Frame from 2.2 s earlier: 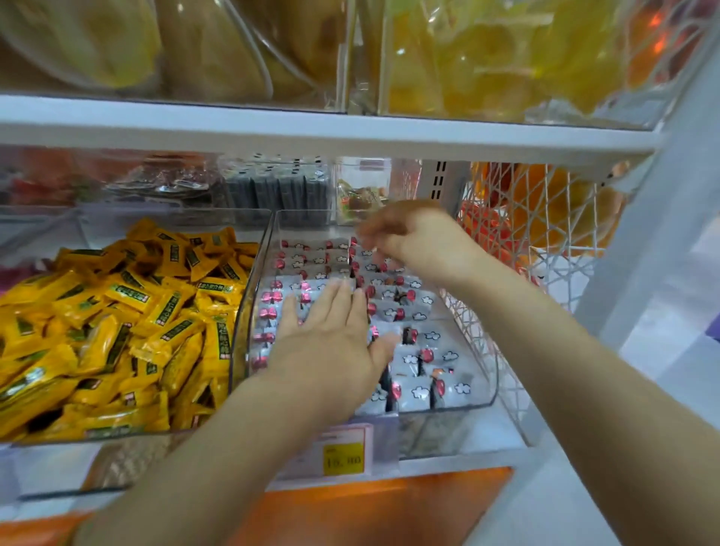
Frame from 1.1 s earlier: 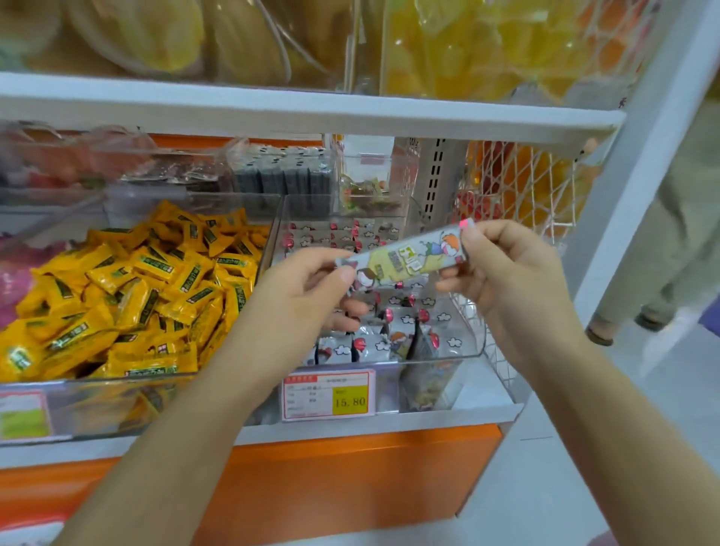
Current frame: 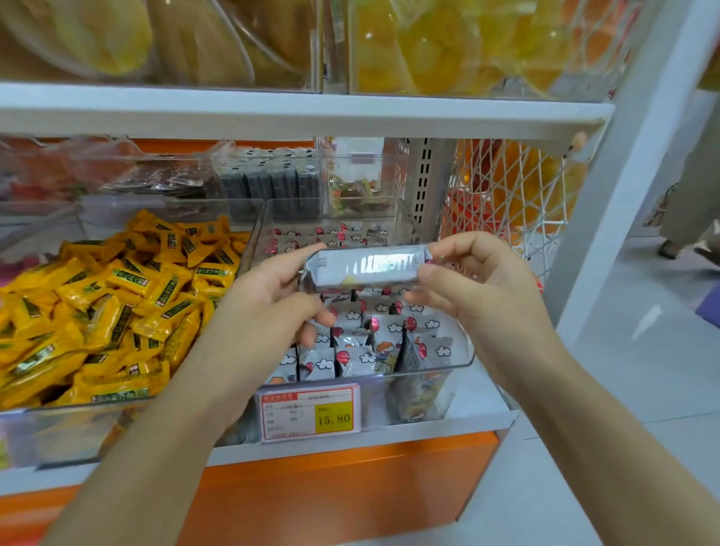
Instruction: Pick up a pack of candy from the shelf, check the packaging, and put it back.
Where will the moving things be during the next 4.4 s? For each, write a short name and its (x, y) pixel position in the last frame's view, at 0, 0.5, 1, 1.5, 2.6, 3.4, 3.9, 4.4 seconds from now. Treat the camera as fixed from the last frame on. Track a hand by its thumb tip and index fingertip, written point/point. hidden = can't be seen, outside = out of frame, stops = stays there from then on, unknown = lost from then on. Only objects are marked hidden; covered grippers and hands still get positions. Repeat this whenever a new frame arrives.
silver cartoon candy pack: (367, 267) (366, 287) (368, 296) (368, 290) (360, 290) (420, 309) (384, 370) (384, 354)
left hand: (315, 292)/(338, 241) (329, 276)/(340, 251) (324, 277)/(331, 296) (310, 265)/(340, 266) (322, 274)/(336, 234) (364, 339)/(363, 330) (360, 336)/(363, 313) (351, 312)/(359, 290)
right hand: (417, 270)/(427, 257) (398, 270)/(395, 271) (395, 266)/(394, 280) (404, 265)/(401, 286) (406, 269)/(391, 295) (425, 282)/(434, 256) (383, 339)/(370, 348) (364, 318)/(363, 307)

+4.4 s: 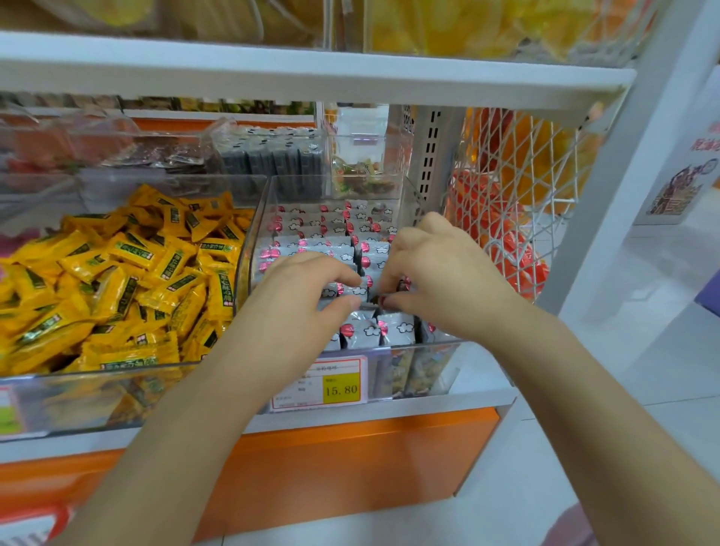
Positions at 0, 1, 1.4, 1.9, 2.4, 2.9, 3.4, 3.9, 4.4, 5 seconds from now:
silver cartoon candy pack: hidden (345, 226) (367, 225) (362, 232) (362, 245) (384, 259) (367, 267) (371, 247) (453, 220) (432, 266)
left hand: (358, 286)/(366, 265) (265, 215)/(290, 225) (294, 228)/(323, 233) (302, 248)/(329, 201) (327, 247)/(327, 204) (340, 253)/(345, 237) (314, 235)/(327, 249) (342, 236)/(342, 229) (408, 294)/(394, 258) (398, 314)/(392, 321)
right hand: (370, 293)/(370, 283) (413, 229)/(397, 217) (425, 233)/(426, 227) (418, 223)/(422, 206) (405, 234)/(400, 231) (419, 220)/(421, 244) (406, 229)/(407, 246) (425, 216)/(406, 237) (484, 202)/(484, 187) (419, 247)/(443, 227)

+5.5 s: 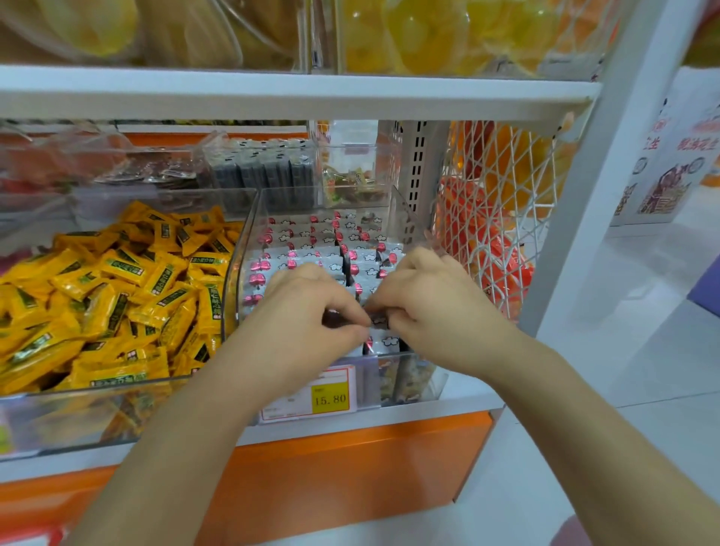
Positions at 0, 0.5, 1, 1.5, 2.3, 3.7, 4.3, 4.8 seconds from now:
silver cartoon candy pack: hidden hidden (370, 241) (350, 228) (356, 219) (361, 258) (360, 232) (360, 246)
left hand: (374, 326)/(385, 328) (343, 288)/(356, 290) (309, 247)/(329, 236) (274, 223)/(283, 244) (293, 232)/(298, 224) (332, 243)/(328, 255) (343, 248)/(333, 203) (353, 254)/(347, 228)
right hand: (380, 299)/(351, 299) (356, 283)/(354, 272) (427, 205)/(426, 214) (407, 233)/(404, 218) (424, 219)/(425, 221) (388, 232)/(379, 230) (398, 246)/(407, 192) (385, 249)/(398, 198)

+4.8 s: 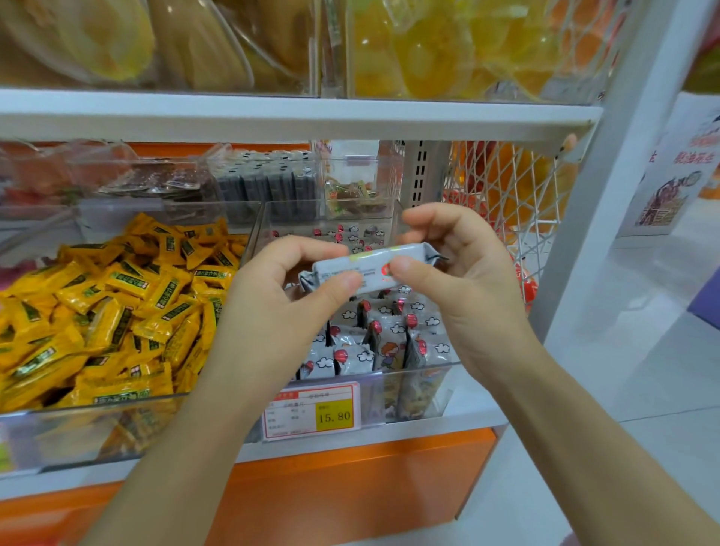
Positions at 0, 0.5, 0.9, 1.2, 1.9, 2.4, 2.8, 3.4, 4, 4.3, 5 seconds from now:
silver cartoon candy pack: (369, 268) (382, 254) (421, 259) (411, 269) (383, 326) (384, 330) hidden hidden hidden hidden hidden
silver cartoon candy pack: hidden hidden hidden hidden hidden hidden (380, 247) (357, 241) (359, 240) (349, 239) (361, 250)
left hand: (359, 271)/(353, 246) (328, 235)/(330, 213) (391, 312)/(388, 286) (399, 323)/(396, 303) (374, 321)/(373, 333) (337, 283)/(346, 285) (325, 270)/(329, 240) (289, 233)/(312, 247) (288, 247)/(291, 245) (283, 249)/(289, 246) (303, 239)/(314, 227)
right hand: (390, 267)/(404, 217) (419, 260)/(415, 220) (443, 220)/(452, 222) (435, 233)/(425, 228) (350, 293)/(377, 306) (365, 274)/(364, 266) (407, 207)/(407, 216) (427, 234)/(411, 234) (430, 237)/(429, 232) (429, 235)/(423, 231) (410, 247)/(408, 234)

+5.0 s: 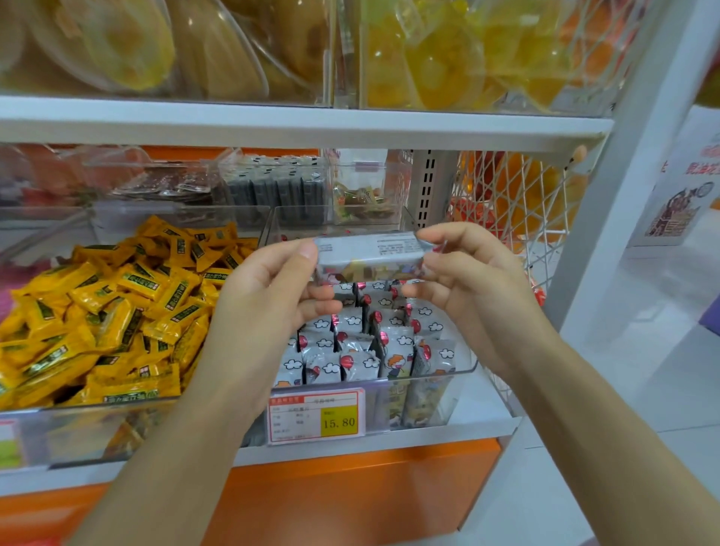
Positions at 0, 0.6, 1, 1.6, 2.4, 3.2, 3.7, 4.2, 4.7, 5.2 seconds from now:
silver cartoon candy pack: (369, 257) (380, 275) (375, 285) (377, 264) (411, 254) (408, 250) (385, 256) (372, 280) (368, 281) hidden
left hand: (312, 245)/(323, 233) (351, 284)/(364, 236) (340, 268)/(346, 273) (348, 285)/(354, 238) (356, 240)/(351, 220) (408, 343)/(392, 307) (405, 343)/(393, 304) (406, 341)/(398, 300) (365, 306)/(360, 271) (341, 282)/(334, 232)
right hand: (417, 255)/(416, 242) (410, 250)/(402, 250) (397, 250)/(390, 256) (397, 271)/(395, 224) (416, 263)/(413, 222) (414, 249)/(411, 213) (395, 250)/(390, 219) (364, 289)/(366, 267) (385, 251)/(362, 250) (389, 214)/(390, 216)

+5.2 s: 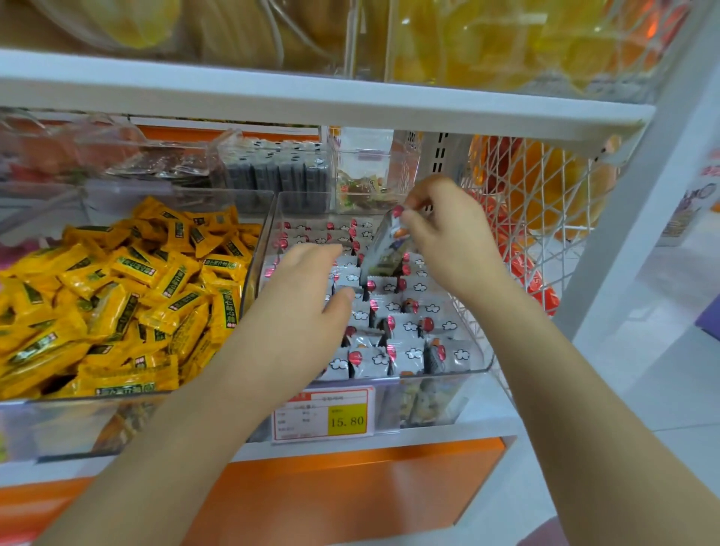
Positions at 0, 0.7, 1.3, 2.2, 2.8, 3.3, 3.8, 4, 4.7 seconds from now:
silver cartoon candy pack: (386, 244) (407, 267) (418, 240) (378, 225) (387, 231) (385, 244) (394, 262) (387, 263) (379, 242)
left hand: (351, 273)/(345, 220) (363, 277)/(370, 242) (361, 257)/(359, 216) (304, 231)/(314, 233) (346, 236)/(335, 233) (342, 240)/(334, 203) (359, 248)/(355, 242) (350, 238)/(345, 253) (351, 255)/(340, 198)
right hand: (403, 202)/(404, 204) (443, 230)/(447, 236) (475, 208)/(481, 210) (440, 229)/(436, 228) (451, 226)/(441, 218) (425, 245)/(417, 214) (430, 228)/(422, 245) (426, 229)/(417, 247) (412, 246)/(407, 210)

